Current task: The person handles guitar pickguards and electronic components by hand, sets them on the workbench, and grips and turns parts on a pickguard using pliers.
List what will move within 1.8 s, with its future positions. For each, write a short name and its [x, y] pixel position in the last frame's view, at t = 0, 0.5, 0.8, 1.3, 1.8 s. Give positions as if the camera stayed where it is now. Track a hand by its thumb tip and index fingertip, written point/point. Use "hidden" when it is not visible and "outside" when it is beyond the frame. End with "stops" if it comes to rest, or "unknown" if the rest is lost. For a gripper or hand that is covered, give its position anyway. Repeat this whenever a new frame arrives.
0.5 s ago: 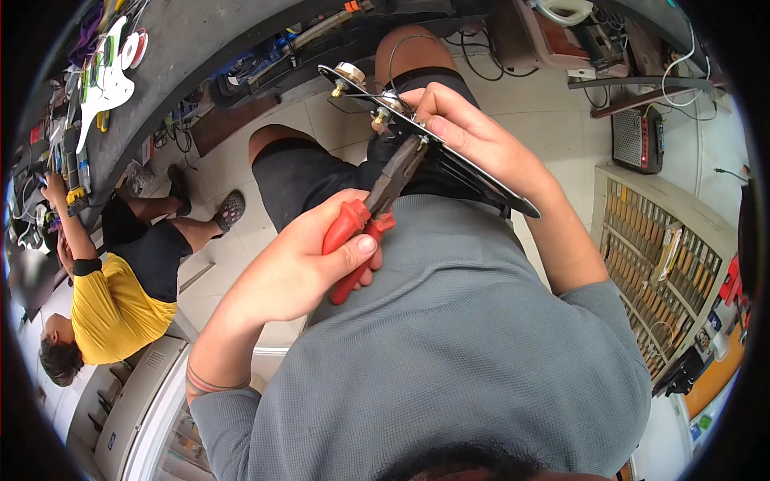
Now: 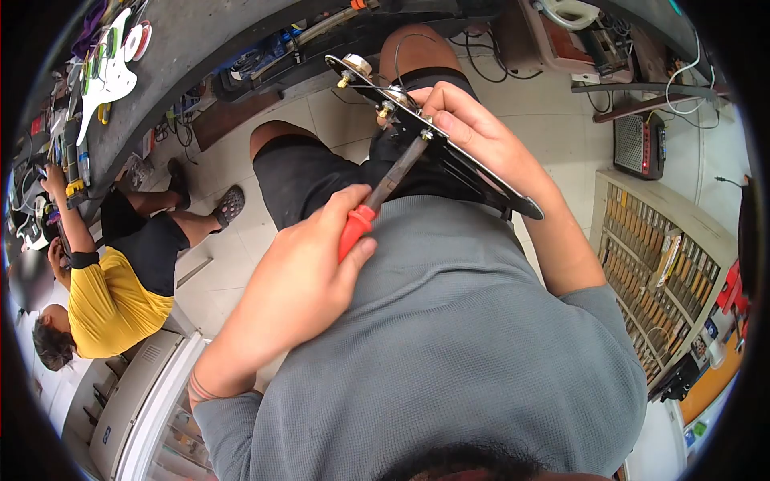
red-handled pliers: [371, 208] [383, 205] [385, 205] [387, 213] [386, 220]
left hand: [371, 245]/[359, 200] [373, 230]/[401, 213] [369, 224]/[408, 216] [367, 233]/[413, 224] [363, 234]/[414, 234]
right hand: [430, 113]/[424, 129] [441, 101]/[430, 116] [445, 99]/[435, 117] [448, 104]/[432, 122] [445, 117]/[437, 134]

